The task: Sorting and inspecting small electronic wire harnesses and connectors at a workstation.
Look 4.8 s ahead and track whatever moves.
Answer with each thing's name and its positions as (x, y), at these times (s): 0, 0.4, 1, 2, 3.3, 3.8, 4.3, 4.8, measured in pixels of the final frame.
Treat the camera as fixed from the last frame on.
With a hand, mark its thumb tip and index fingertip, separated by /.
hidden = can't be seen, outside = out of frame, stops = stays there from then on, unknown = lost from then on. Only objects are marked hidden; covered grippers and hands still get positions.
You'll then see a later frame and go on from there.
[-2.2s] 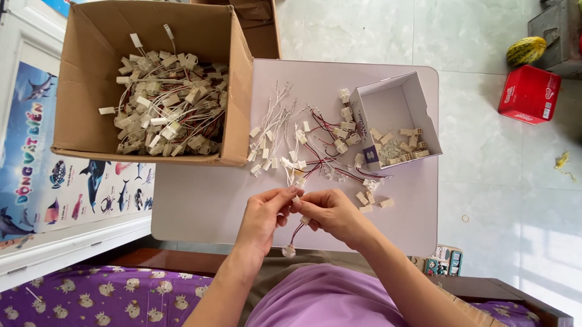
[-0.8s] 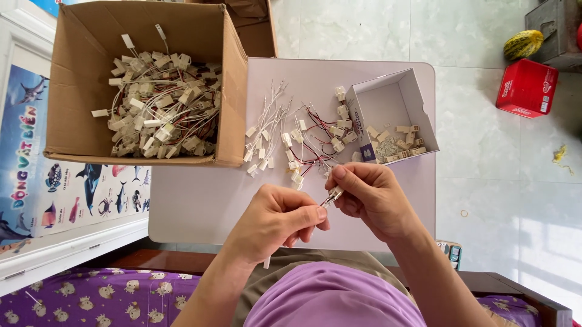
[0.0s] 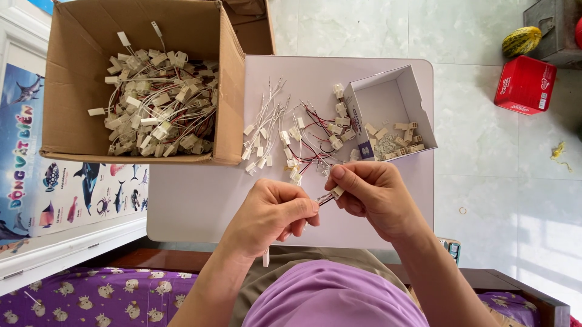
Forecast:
red and black wire harness with white connectors: (325, 200) (322, 197) (322, 202) (304, 227) (319, 201) (136, 130) stops
white wire lead with white plug: (266, 254) (270, 258) (270, 255) (301, 224) hidden hidden hidden hidden
red and black wire harness with white connector: (362, 168) (362, 168) (362, 168) (362, 168) (362, 168) (362, 168) (368, 140) (344, 164)
left hand: (314, 204)/(314, 220) (320, 207)/(320, 223) (318, 203)/(323, 219) (307, 198)/(313, 191) (318, 207)/(322, 193) (237, 101)/(235, 88) (348, 146)/(349, 149) (339, 172)/(337, 168)
right hand: (339, 168)/(330, 187) (333, 170)/(326, 180) (325, 182)/(314, 187) (314, 196)/(306, 209) (329, 192)/(327, 199) (318, 255)/(303, 250) unknown

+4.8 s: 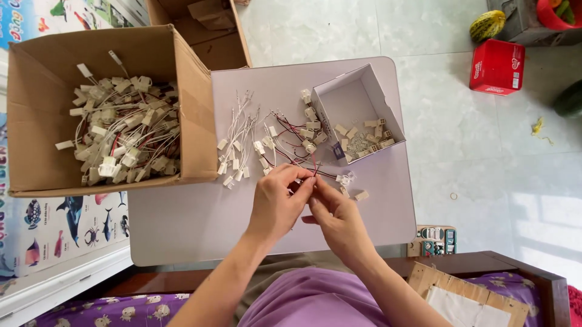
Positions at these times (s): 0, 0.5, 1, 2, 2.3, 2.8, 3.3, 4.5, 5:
red and black wire harness with white connector: (314, 177) (299, 208) (286, 238) (292, 228) (291, 233) (288, 233) (289, 239) (308, 212) (315, 239)
cream plastic connector housing: hidden hidden hidden hidden (330, 201) (313, 212) (323, 209) (322, 203) (332, 219)
left hand: (313, 183)/(312, 180) (302, 194)/(304, 189) (301, 204)/(307, 202) (304, 212)/(307, 218) (304, 220)/(306, 228) (300, 216)/(303, 221) (304, 225)/(305, 231) (312, 213)/(316, 221) (274, 207)/(274, 204)
right hand: (314, 202)/(311, 177) (312, 205)/(295, 200) (320, 200)/(309, 194) (335, 203)/(340, 196) (327, 205)/(327, 196) (323, 214)/(309, 208) (324, 215)/(319, 207) (325, 194)/(321, 191) (332, 203)/(328, 215)

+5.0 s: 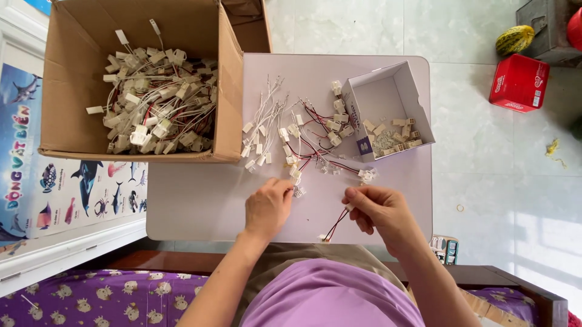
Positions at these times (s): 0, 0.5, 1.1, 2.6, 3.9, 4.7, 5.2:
red and black wire harness with white connector: (337, 223) (308, 220) (322, 193) (306, 215) (331, 202) (339, 200) (336, 197)
cream plastic connector housing: (349, 207) (319, 207) (328, 191) (318, 203) (344, 191) (354, 188) (347, 190)
white wire lead with white plug: hidden hidden hidden (299, 152) (283, 246) (275, 256) (276, 262)
left hand: (290, 192)/(290, 189) (309, 195)/(309, 188) (320, 201)/(320, 188) (296, 159)/(296, 162) (325, 186)/(328, 193) (327, 204)/(323, 213) (329, 212)/(323, 220)
right hand: (353, 190)/(347, 203) (321, 192)/(316, 206) (337, 181)/(333, 189) (315, 186)/(309, 186) (348, 170)/(338, 175) (365, 166)/(351, 182) (353, 174)/(344, 179)

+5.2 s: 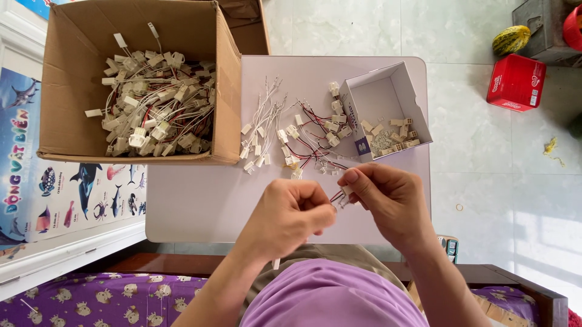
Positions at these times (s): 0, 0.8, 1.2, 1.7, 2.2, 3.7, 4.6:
red and black wire harness with white connector: (336, 197) (338, 200) (324, 199) (328, 198) (328, 192) (319, 201) (334, 219)
cream plastic connector housing: (347, 190) (347, 194) (342, 191) (340, 193) (333, 191) (326, 199) (342, 211)
white wire lead with white plug: (276, 262) (275, 258) (314, 204) (313, 205) hidden hidden (315, 240)
left hand: (329, 211)/(324, 220) (330, 200)/(330, 210) (333, 199)/(328, 199) (332, 202)/(325, 200) (329, 196)/(322, 200) (316, 205)/(312, 209) (294, 200)/(288, 196)
right hand: (353, 173)/(344, 179) (352, 177)/(343, 184) (351, 177)/(341, 184) (348, 177)/(337, 185) (343, 180)/(334, 184) (337, 186)/(326, 193) (340, 192)/(334, 208)

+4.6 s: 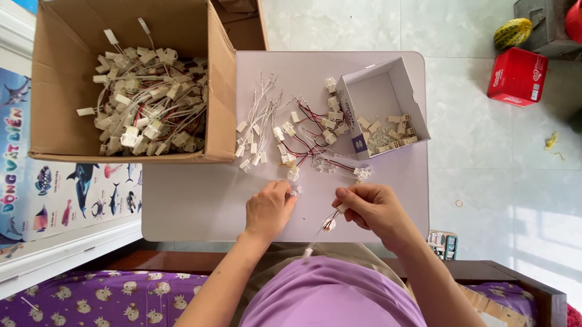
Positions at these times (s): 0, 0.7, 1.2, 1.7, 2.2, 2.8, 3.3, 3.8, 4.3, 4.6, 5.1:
red and black wire harness with white connector: (334, 216) (313, 224) (310, 221) (311, 201) (141, 78) (166, 103) stops
cream plastic connector housing: (342, 208) (319, 216) (321, 208) (324, 196) (151, 74) (169, 100) stops
white wire lead with white plug: (316, 238) (287, 246) (280, 246) (304, 208) (226, 167) (128, 115) stops
red and black wire harness with white connector: (343, 166) (343, 166) (343, 166) (343, 166) (343, 166) (354, 162) (352, 179) (357, 188) (334, 198) (339, 204) (350, 197)
left hand: (294, 197)/(288, 193) (305, 206)/(306, 202) (313, 207)/(316, 196) (317, 206)/(316, 195) (154, 90)/(142, 81) (335, 167)/(333, 166) (347, 174)/(350, 175) (350, 192)/(355, 198) (333, 193)/(337, 201) (334, 200)/(338, 211) (341, 205)/(344, 215)
right hand: (340, 189)/(334, 205) (316, 201)/(311, 208) (324, 194)/(318, 206) (331, 186)/(329, 197) (382, 181)/(379, 178) (361, 177)/(373, 166) (347, 203)/(359, 204) (371, 177)/(360, 180) (372, 185)/(376, 179) (367, 185)/(370, 174) (374, 175)/(360, 178)

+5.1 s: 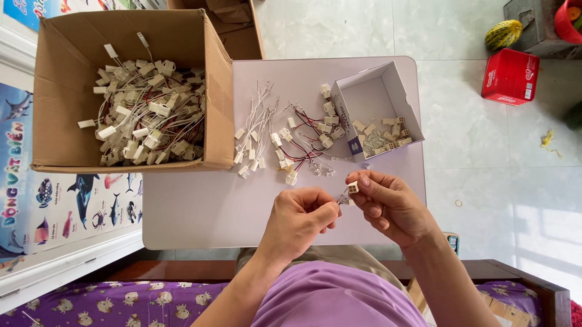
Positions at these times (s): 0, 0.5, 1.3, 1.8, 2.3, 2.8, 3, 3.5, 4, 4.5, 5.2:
red and black wire harness with white connector: (342, 199) (339, 198) (330, 194) (333, 213) (302, 212) (326, 192) (326, 192) (317, 195) (320, 198) (311, 224) (287, 213)
cream plastic connector housing: (353, 187) (350, 186) (333, 192) (344, 202) (313, 200) (329, 189) (330, 189) (327, 190) (322, 197) (325, 208) (293, 197)
white wire lead with white plug: hidden hidden hidden hidden hidden (256, 162) (256, 162) (256, 162) (256, 162) (250, 160) (281, 183)
left hand: (334, 207)/(338, 216) (332, 208)/(331, 216) (324, 195)/(327, 208) (288, 199)/(285, 194) (306, 193)/(309, 188) (324, 195)/(325, 184) (325, 196)/(326, 182) (321, 201)/(317, 188) (318, 205)/(318, 192) (256, 171)/(251, 169) (280, 180)/(287, 182)
right hand: (367, 176)/(353, 179) (363, 175)/(351, 178) (345, 184)/(334, 184) (345, 191)/(339, 196) (318, 192)/(315, 195) (337, 181)/(339, 184) (338, 180)/(339, 184) (338, 183)/(340, 186) (330, 188)/(330, 194) (327, 194)/(324, 207) (289, 185)/(286, 192)

